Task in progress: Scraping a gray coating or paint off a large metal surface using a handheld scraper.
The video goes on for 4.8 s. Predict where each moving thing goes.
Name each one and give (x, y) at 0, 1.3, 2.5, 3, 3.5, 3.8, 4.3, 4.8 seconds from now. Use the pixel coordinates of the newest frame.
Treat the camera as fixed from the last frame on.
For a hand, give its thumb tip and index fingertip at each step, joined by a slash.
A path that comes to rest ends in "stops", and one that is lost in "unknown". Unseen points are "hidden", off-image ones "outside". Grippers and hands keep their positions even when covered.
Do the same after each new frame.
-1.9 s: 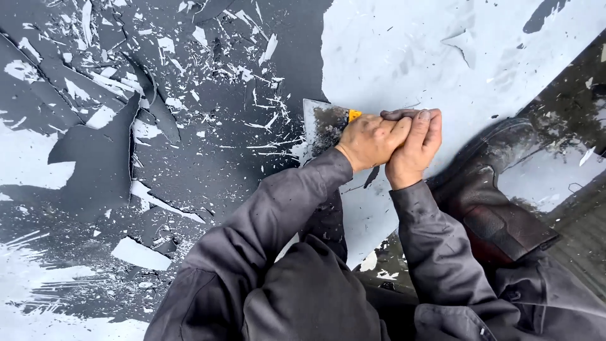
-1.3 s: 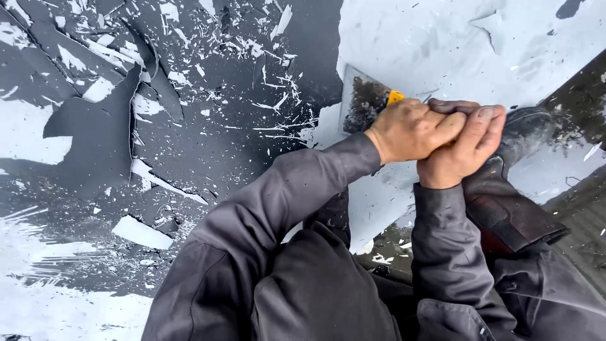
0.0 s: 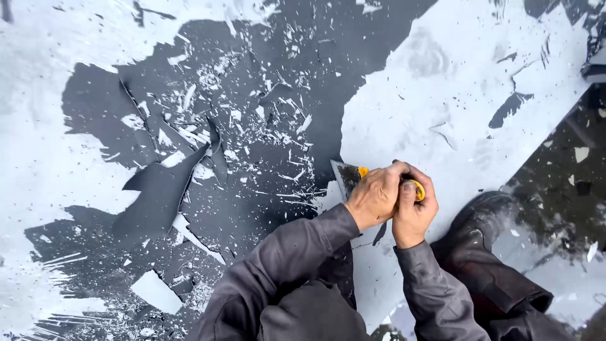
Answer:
yellow-handled metal scraper: (365, 177) (440, 111) (332, 22) (184, 184) (162, 241) (151, 269) (220, 183) (366, 213)
left hand: (411, 194)/(407, 170) (226, 247)/(209, 237) (226, 244)/(207, 234) (230, 247)/(209, 237) (223, 242)/(204, 232) (232, 249)/(218, 242) (224, 248)/(206, 236) (224, 246)/(206, 235)
right hand: (411, 183)/(410, 172) (436, 114)/(444, 105) (319, 23)/(329, 19) (204, 200)/(191, 186) unknown

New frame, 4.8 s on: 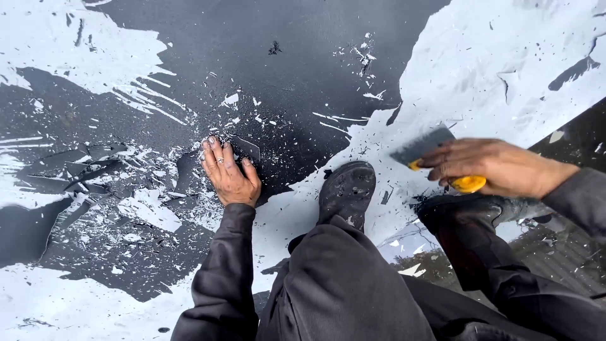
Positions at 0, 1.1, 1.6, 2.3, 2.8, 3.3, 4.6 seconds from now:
yellow-handled metal scraper: (431, 159) (401, 155) (488, 80) outside (571, 7) (596, 134) outside
left hand: (245, 165)/(227, 148) (243, 162)/(225, 144) (249, 161)/(231, 143) (251, 159)/(234, 141) (254, 158)/(238, 141) (283, 136)/(275, 126) (406, 125)/(404, 119)
right hand: (457, 193)/(428, 182) (421, 187)/(406, 181) (485, 131)/(486, 111) outside (573, 58)/(569, 40) outside/(604, 147) outside

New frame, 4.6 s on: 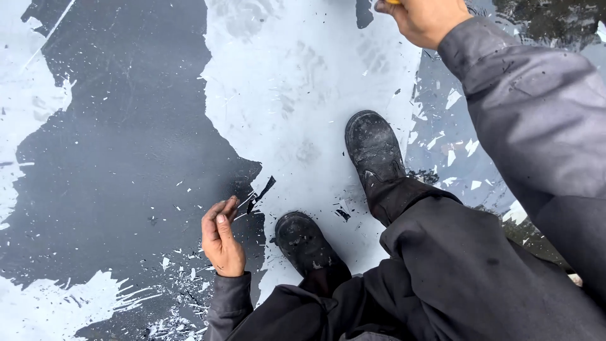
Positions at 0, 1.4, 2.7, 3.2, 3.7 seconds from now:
yellow-handled metal scraper: (390, 3) (380, 26) (364, 56) (378, 7) (389, 16)
left hand: (218, 217)/(226, 204) (333, 12)/outside outside unknown
right hand: (384, 24)/(387, 11) (358, 86)/(376, 78) (373, 11)/(387, 13) (361, 47)/(384, 43) (361, 53)/(377, 53)

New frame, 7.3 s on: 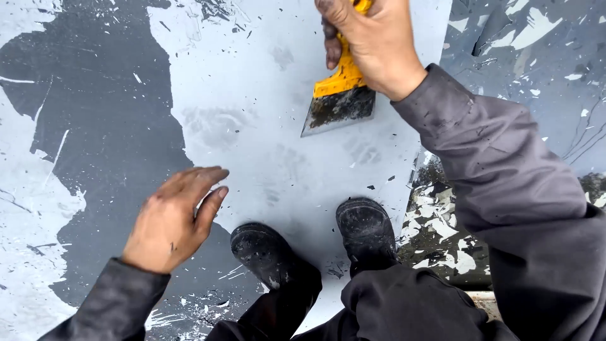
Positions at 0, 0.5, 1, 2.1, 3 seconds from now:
yellow-handled metal scraper: (341, 85) (339, 3) hidden outside outside
left hand: (222, 193)/(223, 174) outside outside outside outside
right hand: (334, 11)/(333, 26) outside unknown

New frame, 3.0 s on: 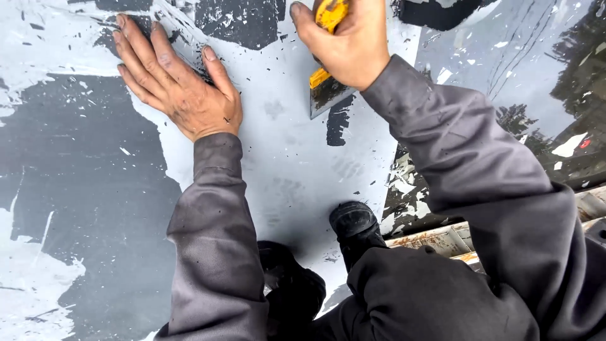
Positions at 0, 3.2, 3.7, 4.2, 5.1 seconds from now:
yellow-handled metal scraper: (326, 76) hidden (331, 84) (358, 87) (352, 222)
left hand: (204, 44)/(153, 21) (203, 42)/(152, 23) (199, 40)/(145, 19) (200, 44)/(152, 20) (227, 75)/(180, 42)

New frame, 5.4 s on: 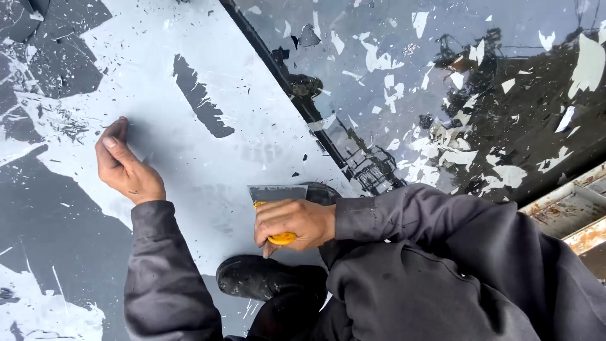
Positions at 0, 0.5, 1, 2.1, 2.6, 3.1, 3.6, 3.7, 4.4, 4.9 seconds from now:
yellow-handled metal scraper: (276, 205) (296, 113) (261, 76) (359, 239) (229, 190) (241, 181) (195, 145) (161, 152) (238, 179) (235, 176)
left hand: (104, 140)/(111, 123) (27, 176)/(62, 160) outside/(26, 318) (223, 199)/(251, 210) (213, 163)/(228, 166) (219, 156)/(236, 172) (170, 128)/(190, 147) (137, 125)/(162, 145) (217, 149)/(236, 160) (215, 145)/(225, 161)
right hand: (265, 253)/(264, 242) (298, 132)/(299, 119) (245, 84)/(247, 80) (367, 297)/(328, 279) (260, 198)/(264, 181) (234, 168)/(245, 160) (182, 135)/(194, 129) (157, 130)/(169, 122) (233, 157)/(245, 151) (228, 154)/(236, 146)

